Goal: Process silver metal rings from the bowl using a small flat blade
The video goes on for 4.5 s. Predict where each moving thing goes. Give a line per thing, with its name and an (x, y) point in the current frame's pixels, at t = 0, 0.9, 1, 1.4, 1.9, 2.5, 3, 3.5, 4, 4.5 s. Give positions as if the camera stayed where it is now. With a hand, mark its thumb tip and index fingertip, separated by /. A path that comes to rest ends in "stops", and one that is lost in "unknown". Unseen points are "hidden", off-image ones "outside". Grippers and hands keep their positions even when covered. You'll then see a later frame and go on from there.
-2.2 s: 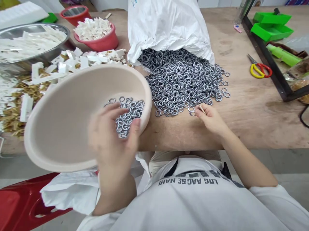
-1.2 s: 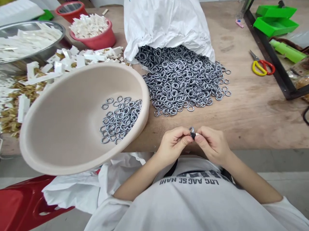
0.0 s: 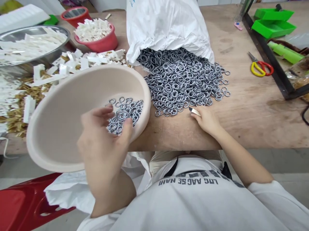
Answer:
small flat blade with pale handle: (195, 112) (197, 128) (197, 125) (193, 135) (194, 136) (192, 113) (195, 118) (204, 126) (194, 132) (196, 125)
silver metal ring: hidden (190, 129) (192, 133) (190, 130) (191, 131) (163, 133) hidden hidden hidden hidden
silver metal ring: hidden hidden hidden hidden hidden hidden (189, 125) (193, 132) (190, 128) (191, 134)
right hand: (192, 115)/(192, 114) (191, 131)/(193, 129) (192, 128)/(193, 130) (194, 136)/(199, 144) (195, 137)/(199, 144) (192, 113)/(196, 119) (189, 120)/(191, 123) (194, 128)/(196, 132) (194, 133)/(198, 139) (196, 128)/(200, 136)

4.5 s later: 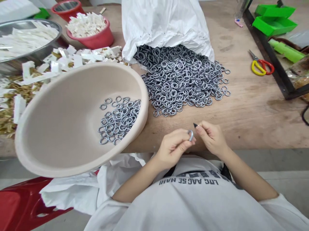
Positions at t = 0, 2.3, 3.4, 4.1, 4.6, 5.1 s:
small flat blade with pale handle: (196, 126) (195, 108) (203, 116) (193, 131) (197, 115) (198, 109)
silver metal ring: hidden hidden (194, 123) (189, 126) (190, 142) hidden
right hand: (196, 129)/(200, 137) (195, 108)/(195, 109) (196, 117)/(196, 122) (194, 132)/(194, 137) (197, 116)/(199, 124) (197, 111)/(198, 111)

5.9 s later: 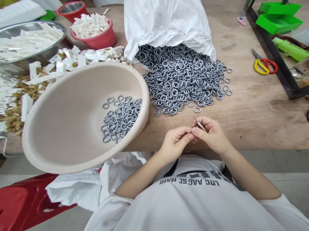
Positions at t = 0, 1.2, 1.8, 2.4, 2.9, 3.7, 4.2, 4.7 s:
small flat blade with pale handle: (200, 124) (198, 112) (201, 124) (194, 133) (194, 118) (196, 122) (200, 123) (194, 135)
silver metal ring: (193, 133) (114, 114) hidden hidden hidden hidden hidden hidden
silver metal ring: (197, 110) hidden (193, 133) (192, 130) (193, 147) hidden hidden hidden
silver metal ring: (191, 104) (191, 104) (191, 104) (191, 104) (191, 104) (188, 128) (192, 134) (190, 130)
left hand: (195, 135)/(196, 138) (128, 124)/(106, 105) (193, 136)/(193, 137) (190, 136)/(188, 138) (188, 154)/(191, 154) (189, 129)/(189, 129) (191, 138)/(196, 141) (189, 139)/(193, 140)
right hand: (191, 128)/(194, 128) (196, 114)/(197, 113) (195, 125)/(196, 128) (192, 136)/(200, 143) (194, 119)/(198, 128) (189, 126)/(192, 130) (192, 127)/(194, 130) (191, 138)/(203, 144)

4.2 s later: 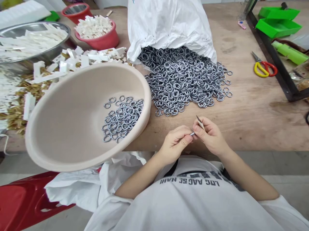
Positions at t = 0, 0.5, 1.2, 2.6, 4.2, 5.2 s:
small flat blade with pale handle: (200, 123) (194, 135) (192, 138) (201, 130) (202, 98) (206, 121)
left hand: (192, 138)/(196, 141) (190, 139)/(193, 140) (186, 142)/(190, 143) (191, 144)/(193, 146) (160, 133)/(163, 124) (194, 126)/(193, 125)
right hand: (193, 127)/(194, 130) (192, 138)/(204, 144) (190, 141)/(202, 146) (189, 133)/(188, 132) (201, 99)/(202, 97) (197, 122)/(198, 125)

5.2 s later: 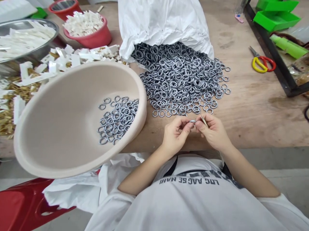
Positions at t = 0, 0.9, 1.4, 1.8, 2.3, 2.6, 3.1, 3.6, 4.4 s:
small flat blade with pale handle: (204, 121) (194, 134) (197, 119) (189, 127) (199, 118) (200, 117) (201, 115) (202, 113) (191, 123)
silver metal ring: (193, 122) (188, 128) (198, 152) hidden hidden hidden hidden hidden hidden
silver metal ring: hidden hidden (186, 126) (186, 126) (190, 117) (191, 117) (193, 122) (191, 117) (189, 119)
left hand: (192, 126)/(191, 125) (190, 135)/(190, 139) (194, 154)/(193, 157) unknown
right hand: (195, 122)/(196, 125) (191, 138)/(200, 143) (196, 125)/(202, 133) (189, 128)/(189, 127) (190, 119)/(191, 118) (191, 118)/(191, 115) (192, 118)/(192, 116) (196, 115)/(195, 116) (191, 122)/(197, 128)

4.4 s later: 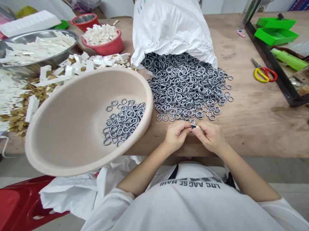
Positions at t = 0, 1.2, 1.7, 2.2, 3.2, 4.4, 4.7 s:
small flat blade with pale handle: (195, 127) (196, 132) (201, 120) (189, 125) (199, 130) (196, 121) (194, 118)
silver metal ring: (193, 123) (194, 128) (197, 139) hidden hidden hidden hidden
left hand: (192, 129)/(193, 131) (193, 135)/(193, 136) (195, 144)/(196, 144) unknown
right hand: (195, 127)/(200, 133) (195, 135)/(202, 141) (200, 124)/(203, 132) (188, 127)/(185, 122) (191, 132)/(193, 132) (192, 125)/(193, 120) (193, 121)/(194, 122)

